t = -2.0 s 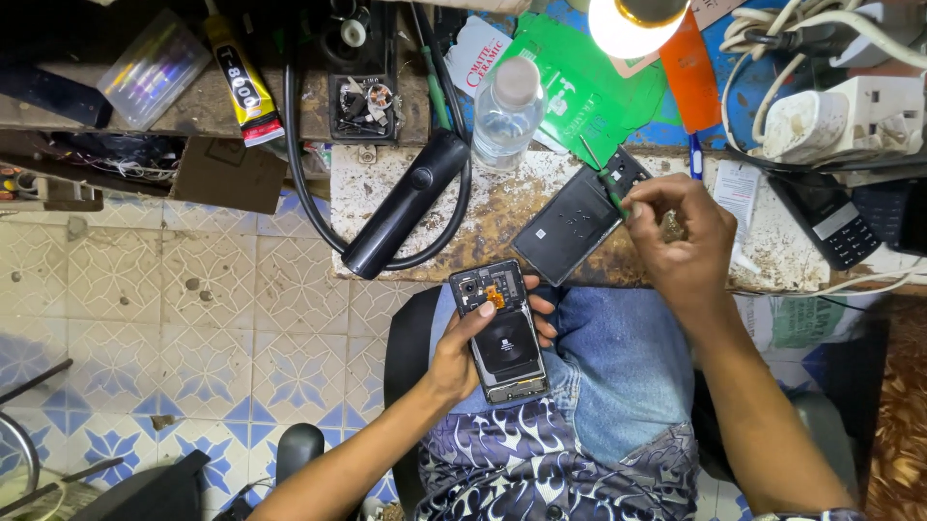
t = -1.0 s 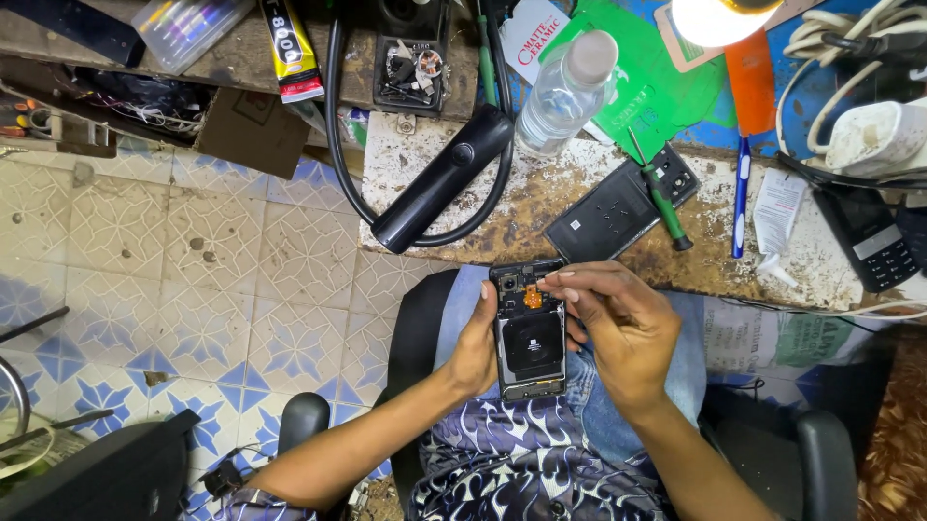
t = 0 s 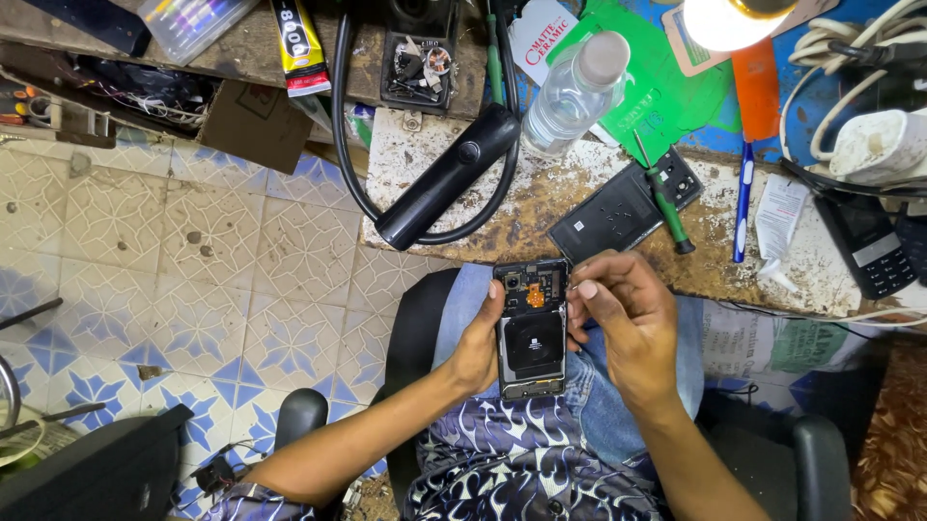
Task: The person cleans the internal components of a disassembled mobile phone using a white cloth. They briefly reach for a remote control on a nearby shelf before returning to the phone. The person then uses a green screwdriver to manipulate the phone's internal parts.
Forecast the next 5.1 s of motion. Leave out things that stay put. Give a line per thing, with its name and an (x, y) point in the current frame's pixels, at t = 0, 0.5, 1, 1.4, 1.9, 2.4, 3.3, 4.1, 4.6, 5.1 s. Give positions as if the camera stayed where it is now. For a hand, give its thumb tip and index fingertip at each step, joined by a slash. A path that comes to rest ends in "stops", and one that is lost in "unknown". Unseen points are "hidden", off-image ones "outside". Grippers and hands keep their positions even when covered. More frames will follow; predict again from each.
left hand: (501, 284)/(571, 291) (499, 291)/(562, 294) (493, 278)/(555, 280) (490, 278)/(555, 280) (488, 280)/(557, 280) (517, 296)/(573, 293) (548, 312)/(577, 313) (549, 307)/(562, 321) (551, 307)/(564, 322) (544, 310)/(557, 329)
right hand: (586, 282)/(580, 277) (576, 294)/(577, 279) (580, 286)/(559, 277) (594, 289)/(576, 284) (557, 307)/(528, 299) (562, 313)/(533, 306) (581, 302)/(577, 289) (546, 302)/(545, 296) (546, 300)/(543, 293) (546, 297)/(547, 285)

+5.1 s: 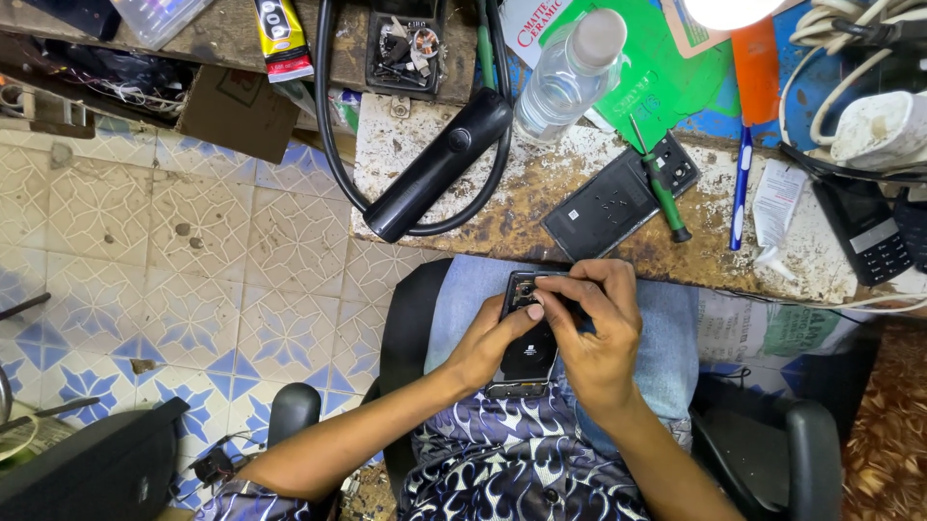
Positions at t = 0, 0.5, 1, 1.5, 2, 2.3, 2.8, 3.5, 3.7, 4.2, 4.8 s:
opened black smartphone with exposed internals: (529, 337) (529, 337) (531, 334) (537, 332) (539, 328) (539, 320) (542, 289) (539, 268) stops
green and black precision screwdriver: (660, 187) (660, 187) (660, 187) (672, 185) (742, 201) (761, 225) (769, 229) (720, 258) (722, 255) (722, 254) (717, 245)
left hand: (538, 304)/(552, 323) (546, 298)/(554, 323) (538, 303)/(569, 314) (547, 299)/(579, 308) (545, 294)/(579, 294) (544, 290)/(579, 274) (537, 260)/(574, 233) (524, 241)/(571, 213) (518, 236)/(568, 208) (509, 229)/(570, 206) (507, 229)/(568, 208)
right hand: (540, 290)/(542, 279) (543, 290)/(550, 283) (654, 240)/(664, 228) (662, 202)/(686, 199) (742, 213)/(756, 208) (761, 240)/(777, 231) (768, 244)/(788, 239) (722, 268)/(733, 265) (727, 263)/(737, 260) (725, 260)/(733, 258) (721, 257)/(729, 250)

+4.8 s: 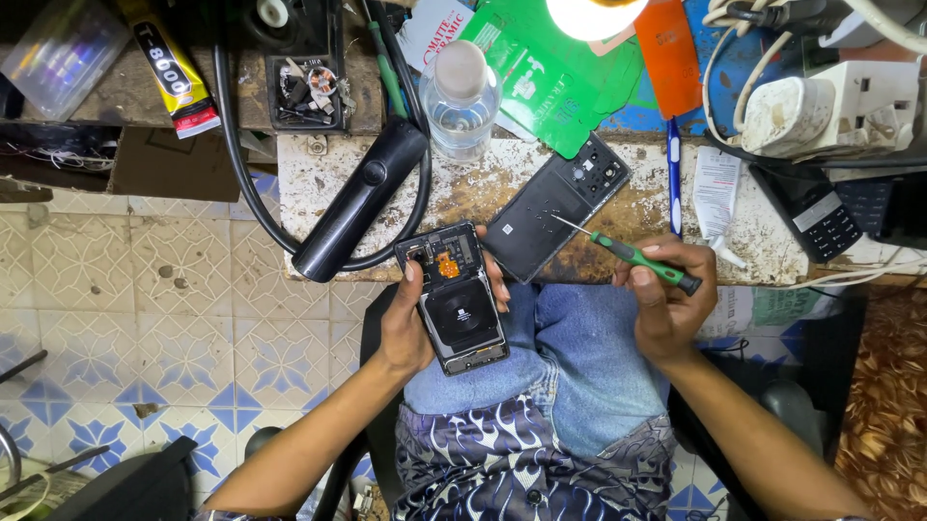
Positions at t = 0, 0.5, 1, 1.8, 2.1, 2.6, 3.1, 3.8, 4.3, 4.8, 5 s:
opened black smartphone with exposed internals: (453, 300) (454, 299) (453, 300) (453, 300) (463, 316) (492, 361) (492, 365) stops
green and black precision screwdriver: (630, 255) (640, 260) (638, 260) (637, 262) (648, 283) (592, 317) (587, 325) (590, 321) (584, 323) stops
left hand: (414, 266)/(485, 231) (412, 266)/(485, 230) (409, 266)/(483, 230) (401, 264)/(483, 231) (400, 276)/(496, 248) (446, 291)/(536, 303) (498, 349)/(529, 331) (489, 329)/(522, 326) (496, 321)/(523, 326) stops
right hand: (643, 263)/(653, 254) (653, 265)/(663, 256) (649, 268)/(660, 260) (652, 268)/(661, 258) (670, 291)/(677, 281) (616, 324)/(605, 306) (611, 331)/(602, 313) (616, 331)/(611, 315) (608, 332)/(603, 318) stops

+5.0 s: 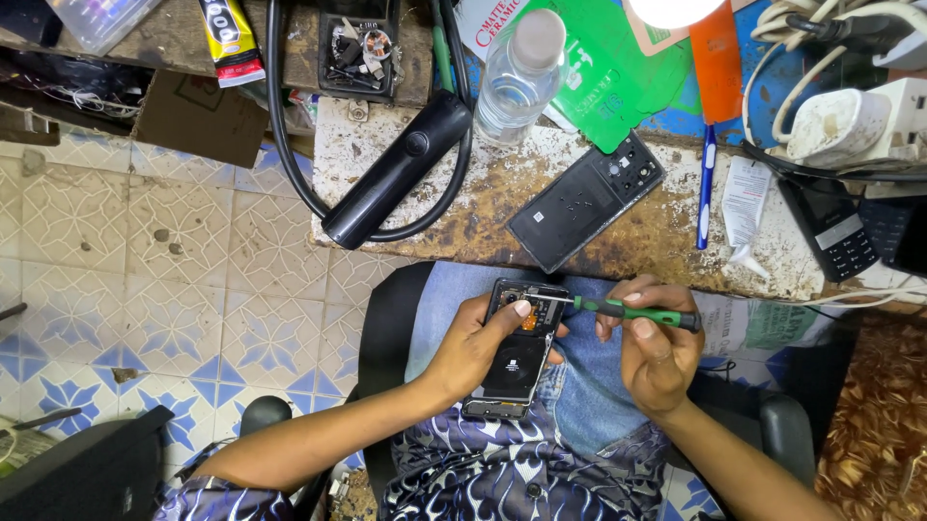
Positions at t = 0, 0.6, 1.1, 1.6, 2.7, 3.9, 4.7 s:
green and black precision screwdriver: (616, 308) (617, 304) (616, 299) (614, 298) (605, 338) stops
left hand: (529, 305)/(554, 312) (530, 307)/(553, 311) (529, 307)/(555, 309) (530, 305)/(556, 310) (539, 299)/(534, 336) (519, 304)/(496, 334) (521, 302)/(499, 335)
right hand: (639, 319)/(634, 305) (641, 312)/(633, 297) (640, 305)/(630, 293) (638, 306)/(630, 290) (609, 352)/(614, 338) (614, 365)/(616, 347) (612, 362)/(616, 345)

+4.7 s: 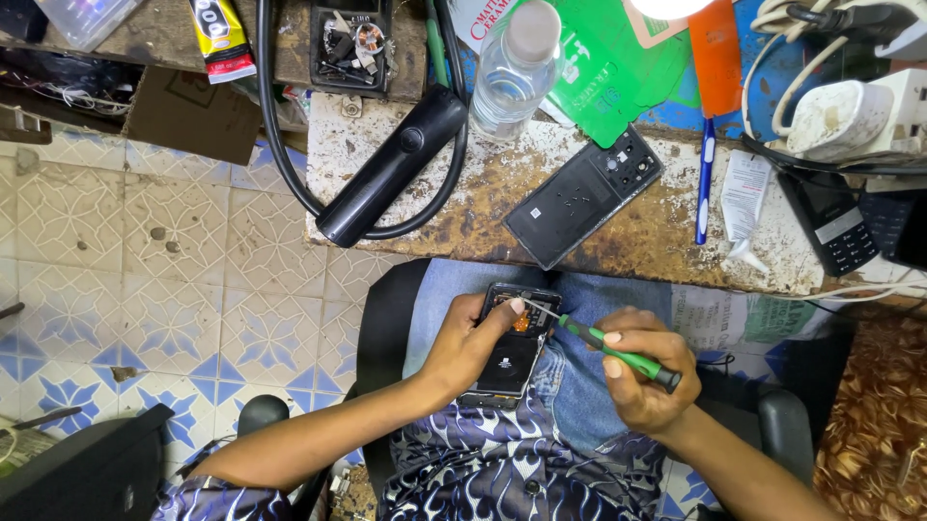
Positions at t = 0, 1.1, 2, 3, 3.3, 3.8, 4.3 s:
green and black precision screwdriver: (604, 342) (595, 348) (589, 339) (597, 342) (598, 337) (601, 336) (656, 254)
left hand: (519, 299)/(497, 332) (525, 317)/(506, 346) (523, 310)/(504, 338) (524, 311)/(509, 338) (521, 309)/(505, 336) (521, 308)/(512, 333) (507, 296)/(543, 322)
right hand: (611, 359)/(615, 342) (586, 370)/(608, 350) (594, 358)/(612, 351) (579, 358)/(630, 363) (585, 352)/(619, 343) (582, 351)/(622, 346) (654, 269)/(673, 256)

